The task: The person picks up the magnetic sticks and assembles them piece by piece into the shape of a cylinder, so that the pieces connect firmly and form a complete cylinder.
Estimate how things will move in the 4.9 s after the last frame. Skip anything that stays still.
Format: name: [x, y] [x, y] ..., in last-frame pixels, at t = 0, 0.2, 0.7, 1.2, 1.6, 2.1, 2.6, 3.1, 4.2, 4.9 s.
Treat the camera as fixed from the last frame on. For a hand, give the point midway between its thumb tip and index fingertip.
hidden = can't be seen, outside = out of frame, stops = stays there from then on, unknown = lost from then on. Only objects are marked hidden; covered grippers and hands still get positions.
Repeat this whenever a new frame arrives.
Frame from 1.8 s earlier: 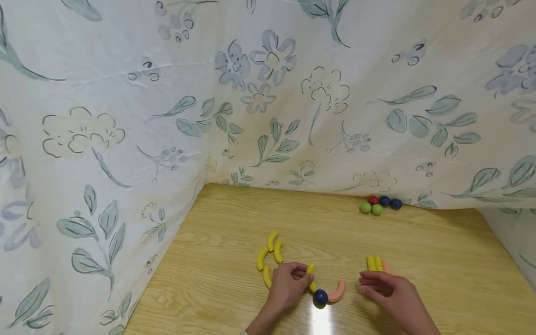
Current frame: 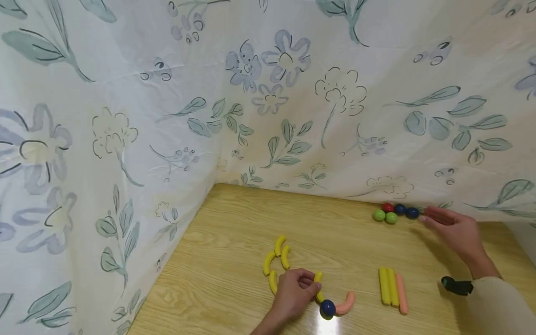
pink curved magnetic stick: [347, 306] [347, 305] [348, 304] [351, 300] [349, 305] [352, 303] [351, 303] [351, 304] [357, 297] [354, 309]
blue magnetic ball: [327, 309] [328, 309] [328, 308] [331, 305] [329, 309] [331, 307] [331, 307] [331, 308] [338, 300] [334, 313]
yellow curved magnetic stick: [317, 288] [318, 287] [317, 287] [321, 284] [319, 287] [322, 286] [322, 286] [320, 287] [327, 280] [324, 295]
blue magnetic ball: [412, 213] [412, 213] [411, 211] [417, 210] [419, 224] [397, 235] [352, 254] [335, 265] [338, 258] [332, 272]
left hand: [322, 285] [323, 284] [323, 285] [326, 281] [324, 284] [326, 283] [326, 283] [326, 283] [331, 273] [328, 282]
right hand: [428, 215] [424, 212] [418, 211] [420, 210] [427, 222] [402, 237] [355, 255] [337, 264] [336, 259] [347, 261]

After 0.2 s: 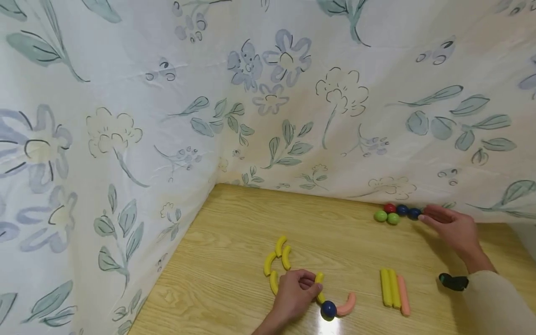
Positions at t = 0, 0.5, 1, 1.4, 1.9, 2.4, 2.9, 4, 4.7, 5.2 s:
pink curved magnetic stick: [348, 306] [349, 306] [352, 302] [350, 307] [353, 305] [352, 305] [352, 306] [358, 299] [355, 310] [356, 309]
blue magnetic ball: [328, 310] [328, 309] [332, 306] [330, 310] [332, 308] [332, 308] [332, 309] [339, 302] [335, 315] [336, 313]
yellow curved magnetic stick: [318, 288] [318, 288] [322, 285] [320, 288] [322, 287] [322, 287] [321, 288] [328, 281] [325, 296] [326, 293]
blue magnetic ball: [414, 213] [413, 212] [419, 211] [422, 225] [399, 237] [353, 256] [336, 267] [338, 260] [333, 273] [333, 271]
left hand: [323, 286] [323, 286] [327, 282] [325, 286] [327, 284] [327, 284] [327, 284] [331, 274] [329, 283] [329, 282]
right hand: [427, 213] [420, 212] [423, 210] [429, 224] [404, 238] [356, 256] [338, 265] [337, 260] [349, 262] [389, 254]

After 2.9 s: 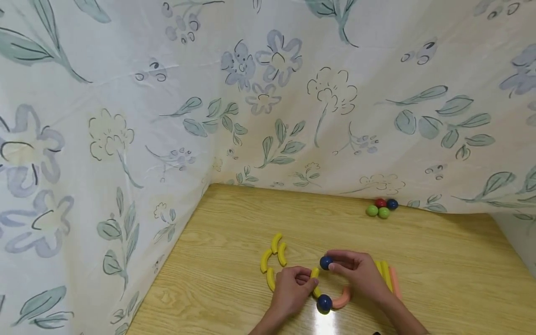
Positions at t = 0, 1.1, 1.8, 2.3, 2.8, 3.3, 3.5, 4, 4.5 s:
pink curved magnetic stick: [343, 300] [350, 293] [346, 304] [348, 302] [341, 312] stops
blue magnetic ball: [324, 303] [331, 296] [327, 309] [328, 307] [320, 316] [321, 315] [321, 315] [322, 315] [328, 319]
yellow curved magnetic stick: [314, 283] [321, 276] [318, 291] [318, 288] [311, 298] [311, 298] [311, 298] [310, 288] [312, 287]
blue magnetic ball: [327, 262] [326, 258] [322, 268] [322, 269] [316, 276] stops
left hand: [319, 280] [324, 269] [321, 278] [321, 278] [314, 285] [314, 285] [314, 285] [317, 284] [347, 323]
right hand: [330, 260] [330, 255] [340, 258] [380, 249] [404, 262] [429, 259] [431, 255] [416, 236] [404, 222]

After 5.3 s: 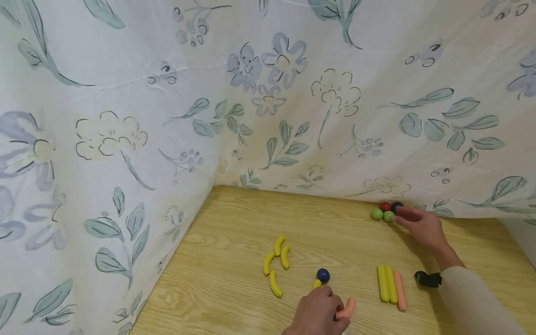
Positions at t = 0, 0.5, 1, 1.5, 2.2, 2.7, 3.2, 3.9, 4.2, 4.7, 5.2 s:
pink curved magnetic stick: [349, 310] [348, 311] [353, 307] [352, 308] [349, 302] [350, 302] [350, 302] [354, 295] [354, 285] [353, 287] [353, 289]
blue magnetic ball: [335, 317] [334, 317] hidden hidden [335, 311] [335, 311] [336, 310] [340, 311] [354, 307] [363, 307] [363, 309]
yellow curved magnetic stick: [317, 285] [317, 285] [322, 283] [321, 284] [320, 281] [320, 281] [319, 281] [326, 302] [334, 307] [344, 319] [345, 322]
blue magnetic ball: [323, 275] [323, 275] [328, 273] [328, 274] [325, 272] [326, 272] [325, 272] [323, 274] [320, 284] [325, 305] [326, 310]
green magnetic ball: [389, 216] [389, 217] [405, 223] [409, 253] [364, 279] [354, 282] [350, 284] [351, 278] [342, 273] [336, 280] [335, 284]
left hand: [349, 321] [349, 321] [355, 319] [353, 318] [351, 311] [353, 311] [352, 307] [330, 275] [328, 287] [332, 309] [302, 296]
right hand: [397, 214] [396, 215] [411, 221] [415, 250] [369, 274] [357, 277] [358, 282] [350, 314] [353, 308] [362, 307] [361, 309]

